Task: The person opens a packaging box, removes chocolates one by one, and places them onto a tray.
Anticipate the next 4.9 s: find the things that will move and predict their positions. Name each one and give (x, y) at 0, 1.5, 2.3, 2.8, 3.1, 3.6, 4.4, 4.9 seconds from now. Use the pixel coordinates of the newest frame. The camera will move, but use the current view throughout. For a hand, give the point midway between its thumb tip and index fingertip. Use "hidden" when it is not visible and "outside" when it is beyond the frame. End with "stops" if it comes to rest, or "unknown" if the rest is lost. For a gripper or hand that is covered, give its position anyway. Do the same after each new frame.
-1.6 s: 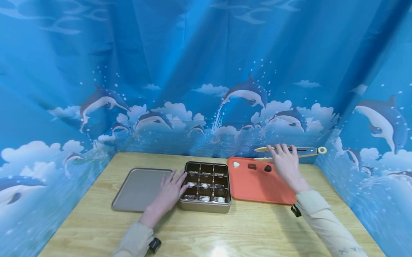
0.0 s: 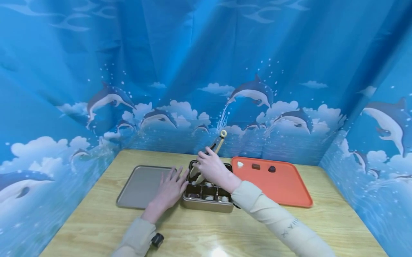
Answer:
metal tongs with yellow tips: (210, 155) (236, 155) (288, 159) (320, 163) (323, 165) (321, 165) (287, 153) (252, 152)
round white chocolate: hidden (203, 166) (251, 160) (282, 162) (288, 168) stops
right hand: (197, 167) (214, 159) (265, 158) (295, 160) (300, 164) (297, 161) (265, 151) (230, 160)

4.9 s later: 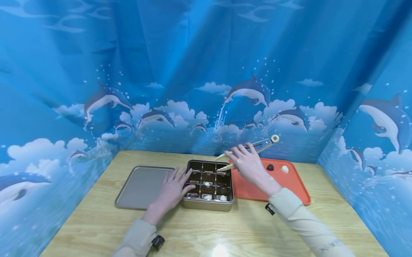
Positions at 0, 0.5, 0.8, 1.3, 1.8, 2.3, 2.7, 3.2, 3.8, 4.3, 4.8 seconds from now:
metal tongs with yellow tips: (249, 151) (232, 152) (224, 155) (218, 157) (226, 156) (246, 155) (270, 154) (272, 162) (272, 163) (270, 158) (250, 155)
round white chocolate: (207, 184) (207, 184) (207, 184) (207, 184) (207, 182) (214, 166) (234, 160) (240, 171) (239, 175) stops
right hand: (227, 159) (215, 167) (211, 167) (208, 171) (213, 169) (225, 160) (250, 155) (253, 165) (250, 165) (246, 162) (231, 169)

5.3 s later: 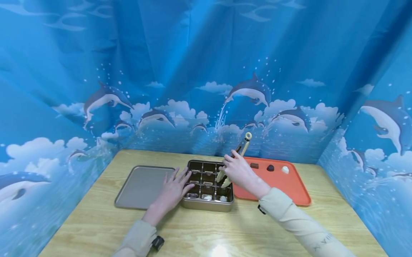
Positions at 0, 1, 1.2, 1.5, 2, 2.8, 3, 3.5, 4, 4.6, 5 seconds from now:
metal tongs with yellow tips: (237, 157) (246, 158) (254, 158) (263, 159) (285, 167) (288, 171) (290, 170) (283, 162) (252, 160) (220, 165) (209, 165)
oval dark chocolate: hidden (220, 179) (221, 172) (227, 165) (247, 163) (254, 174) stops
right hand: (226, 171) (228, 172) (233, 166) (241, 161) (262, 163) (266, 172) (267, 170) (259, 160) (229, 163) (201, 178) (194, 178)

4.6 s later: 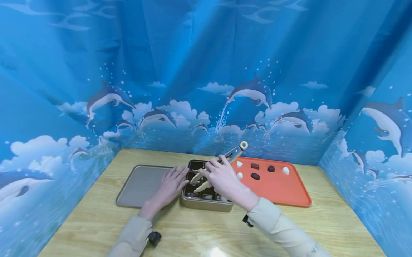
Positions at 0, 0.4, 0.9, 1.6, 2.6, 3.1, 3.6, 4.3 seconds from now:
metal tongs with yellow tips: (221, 165) (210, 165) (203, 167) (213, 170) (258, 167) (296, 168) (311, 172) (310, 171)
brown heart-shaped chocolate: (192, 196) hidden hidden (189, 192) (220, 170) (256, 165) (273, 174) (274, 179)
right hand: (202, 178) (195, 177) (192, 182) (197, 182) (236, 168) (272, 165) (287, 172) (285, 167)

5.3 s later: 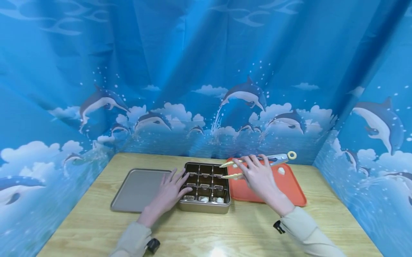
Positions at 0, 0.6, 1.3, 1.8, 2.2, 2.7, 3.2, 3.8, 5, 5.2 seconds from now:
metal tongs with yellow tips: (259, 163) (231, 168) (213, 170) (220, 170) (233, 173) (257, 172) (299, 172) (321, 178) (300, 166) (286, 164)
oval white chocolate: (204, 200) (204, 200) (204, 199) (203, 195) (203, 190) (221, 179) (258, 170) (285, 181) hidden hidden
right hand: (236, 168) (213, 183) (202, 185) (207, 183) (214, 181) (234, 175) (275, 170) (298, 177) (275, 166) (262, 165)

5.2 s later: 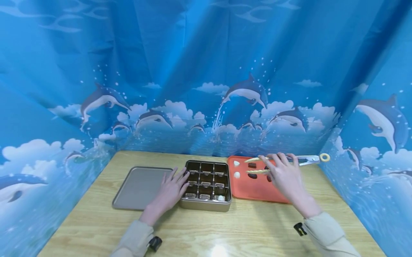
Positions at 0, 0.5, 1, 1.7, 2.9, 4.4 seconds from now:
metal tongs with yellow tips: (288, 162) (254, 164) (232, 163) (228, 170) (274, 169) hidden
round white chocolate: (221, 198) (221, 198) (221, 198) (221, 197) (235, 173) (238, 186)
right hand: (263, 164) (235, 177) (224, 180) (222, 186) (252, 170) unknown

